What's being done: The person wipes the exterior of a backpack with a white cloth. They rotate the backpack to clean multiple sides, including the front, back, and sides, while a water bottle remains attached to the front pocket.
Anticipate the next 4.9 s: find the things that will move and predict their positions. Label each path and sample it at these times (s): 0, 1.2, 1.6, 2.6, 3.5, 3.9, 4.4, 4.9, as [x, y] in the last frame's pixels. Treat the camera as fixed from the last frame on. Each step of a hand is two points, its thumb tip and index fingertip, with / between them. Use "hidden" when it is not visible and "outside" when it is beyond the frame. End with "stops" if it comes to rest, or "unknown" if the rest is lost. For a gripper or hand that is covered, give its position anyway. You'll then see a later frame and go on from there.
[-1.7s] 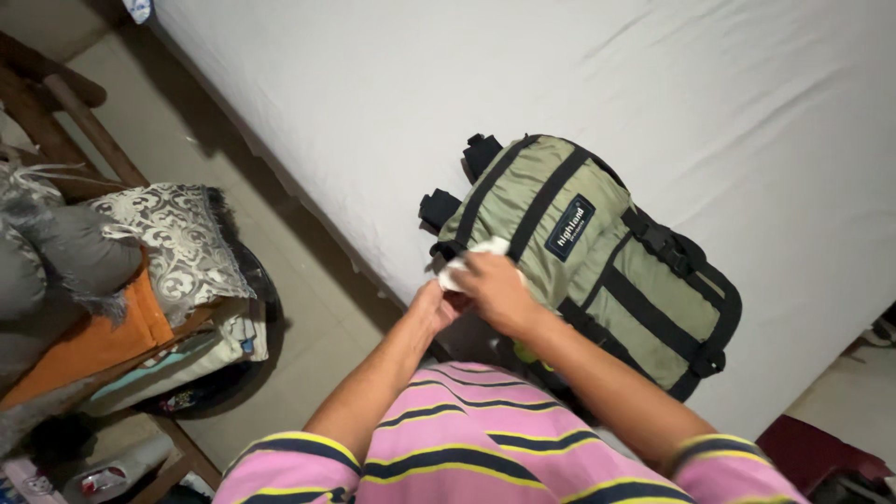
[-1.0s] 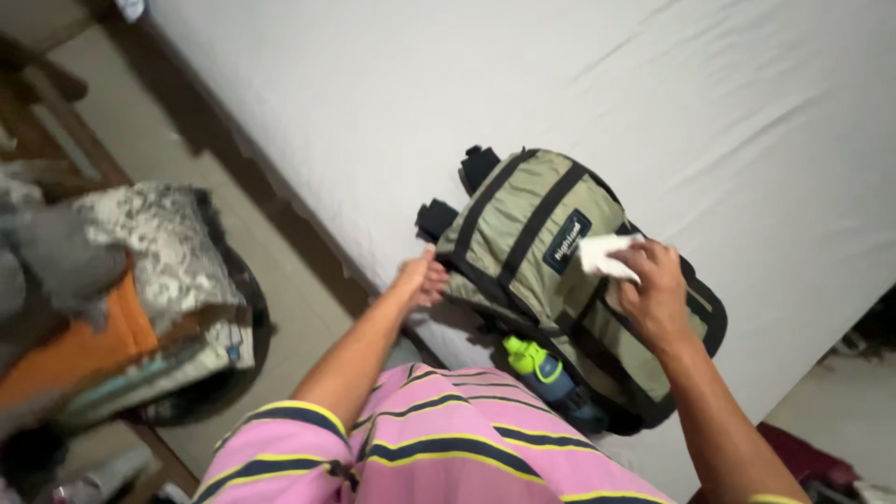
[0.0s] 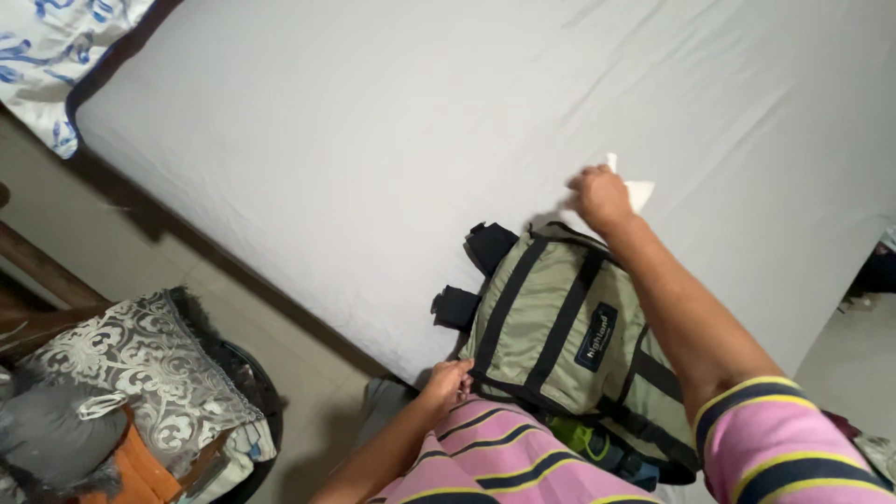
olive green backpack with black straps: [595, 343] [607, 369] [603, 373] [606, 365] [598, 378] [599, 377] [590, 349] [580, 348]
white cloth: [626, 188] [705, 321] [627, 273] [565, 247] [648, 283] [721, 352] [649, 341] [670, 379]
left hand: [473, 357]/[466, 370] [581, 273]/[570, 257] [556, 285]/[547, 279] [543, 285]/[542, 280] [533, 274]/[528, 274] [538, 267]/[531, 264] [599, 313]/[630, 293] [613, 320]/[610, 294]
right hand: [566, 202]/[569, 187] [736, 353]/[717, 330] [638, 298]/[628, 284] [598, 281]/[577, 265] [656, 303]/[651, 285] [720, 375]/[715, 367] [600, 360]/[626, 335] [640, 383]/[649, 363]

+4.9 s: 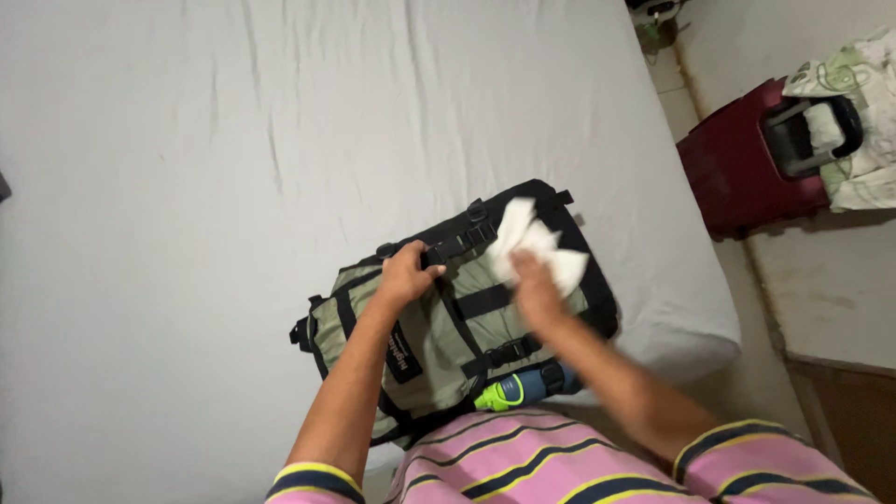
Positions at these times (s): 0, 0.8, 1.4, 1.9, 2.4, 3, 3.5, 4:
white cloth: [532, 245] [488, 261] [430, 231] [476, 299] [404, 239] [534, 252] [561, 243] [497, 285]
left hand: [443, 269]/[425, 254] [435, 268]/[418, 251] [436, 269]/[421, 255] [433, 265]/[420, 259] [434, 265]/[425, 258] [515, 350]/[510, 331] [516, 345]/[493, 337] [524, 366]/[508, 348]
right hand: [519, 273]/[510, 253] [475, 282]/[462, 274] [458, 273]/[451, 267] [466, 338]/[449, 329] [428, 276]/[417, 257] [527, 272]/[505, 255] [584, 292]/[551, 261] [529, 311]/[491, 308]

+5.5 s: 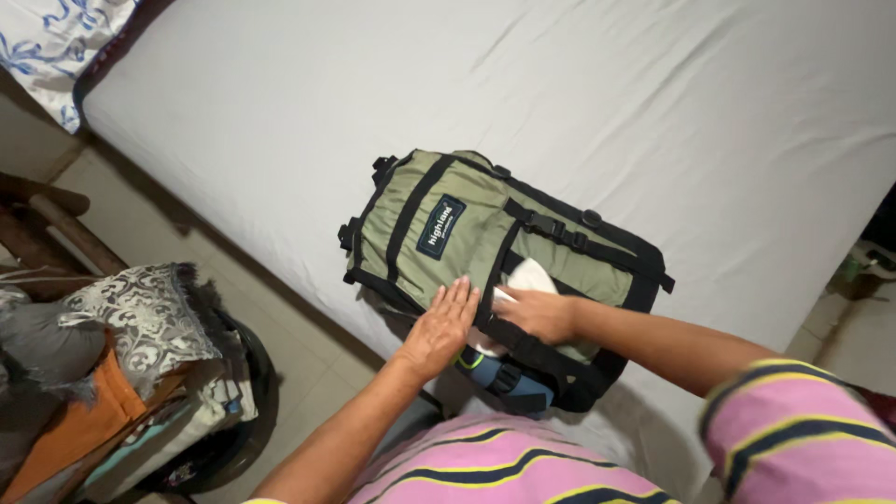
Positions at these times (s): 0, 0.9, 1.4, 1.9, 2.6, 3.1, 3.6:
olive green backpack with black straps: [497, 273] [499, 266] [506, 260] [504, 254] [506, 267] stops
white cloth: [525, 284] [655, 280] [539, 251] [524, 244] [683, 309] [553, 219] [668, 260]
left hand: [459, 322]/[472, 289] [499, 295]/[485, 274] [490, 265]/[486, 257] [489, 264]/[484, 257] [506, 278]/[502, 247] [504, 312]/[506, 236] [500, 314]/[505, 238]
right hand: [516, 338]/[493, 333] [632, 314]/[632, 279] [483, 272]/[479, 257] [471, 219]/[469, 196] [670, 327]/[681, 296] [535, 255]/[523, 223] [661, 291]/[668, 261]

